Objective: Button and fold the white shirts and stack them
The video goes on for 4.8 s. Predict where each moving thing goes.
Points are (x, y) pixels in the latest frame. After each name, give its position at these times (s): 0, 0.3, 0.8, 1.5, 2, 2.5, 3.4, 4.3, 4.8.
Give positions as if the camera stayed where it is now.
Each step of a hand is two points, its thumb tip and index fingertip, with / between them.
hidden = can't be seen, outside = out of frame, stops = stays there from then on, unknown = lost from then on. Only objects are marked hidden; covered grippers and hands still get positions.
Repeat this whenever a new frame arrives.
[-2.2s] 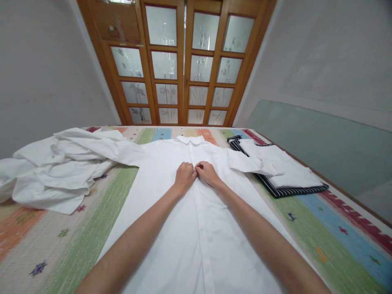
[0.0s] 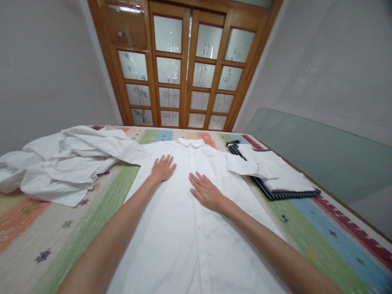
left hand: (175, 165)/(173, 159) (173, 167)/(172, 160) (177, 177)/(176, 168) (186, 189)/(192, 183) (192, 193)/(196, 193) stops
right hand: (192, 190)/(187, 179) (195, 214)/(189, 192) outside/(185, 258) (195, 190)/(197, 192) (199, 191)/(199, 194) (198, 191)/(198, 194) stops

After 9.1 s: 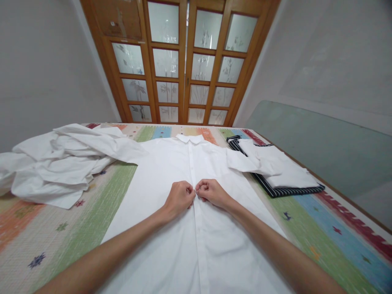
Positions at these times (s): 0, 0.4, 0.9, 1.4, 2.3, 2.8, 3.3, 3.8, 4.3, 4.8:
left hand: (193, 193)/(195, 198) (192, 193)/(195, 199) (193, 192)/(196, 197) (193, 193)/(195, 197) (192, 191)/(185, 184) (190, 190)/(196, 187) (189, 227)/(195, 203) (180, 244)/(195, 239) (196, 238)/(200, 236) (195, 232)/(199, 234)
right hand: (197, 193)/(196, 193) (198, 194)/(196, 193) (197, 193)/(195, 193) (196, 193)/(196, 193) (196, 191)/(196, 193) (195, 192)/(193, 193) (205, 223)/(198, 218) (197, 235)/(205, 235) (205, 233)/(206, 236) (202, 236)/(203, 238)

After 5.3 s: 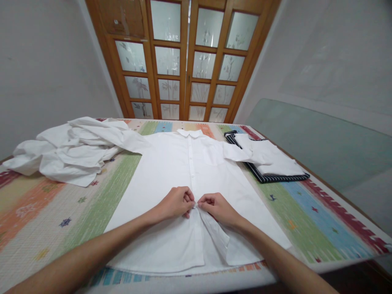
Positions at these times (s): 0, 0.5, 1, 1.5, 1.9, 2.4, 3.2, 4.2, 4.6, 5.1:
left hand: (194, 205)/(193, 203) (195, 205)/(189, 202) (195, 206)/(192, 215) (191, 207)/(192, 212) (192, 206)/(192, 212) (191, 206)/(192, 212) (190, 208)/(191, 213) (190, 207)/(189, 211) (183, 204)/(186, 203) (176, 187)/(178, 175)
right hand: (198, 205)/(198, 210) (201, 205)/(197, 208) (203, 206)/(195, 208) (200, 211)/(196, 210) (199, 213)/(196, 210) (201, 213)/(196, 210) (198, 210)/(196, 210) (199, 208)/(197, 210) (196, 211)/(194, 215) (190, 201)/(185, 191)

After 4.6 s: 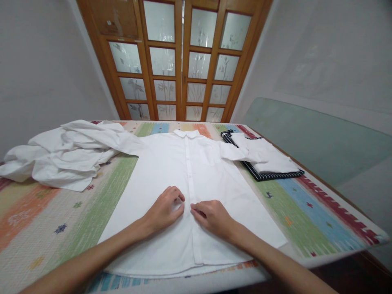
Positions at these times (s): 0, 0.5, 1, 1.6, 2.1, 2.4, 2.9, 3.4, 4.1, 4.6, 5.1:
left hand: (181, 206)/(184, 204) (174, 189)/(175, 177) (173, 193)/(175, 176) stops
right hand: (193, 211)/(192, 215) (187, 202)/(182, 192) (182, 174)/(181, 160) (180, 151)/(183, 147) (181, 148)/(183, 143) (184, 149)/(187, 144) (196, 148)/(199, 143) (191, 150)/(195, 145) (190, 151)/(194, 146) unknown

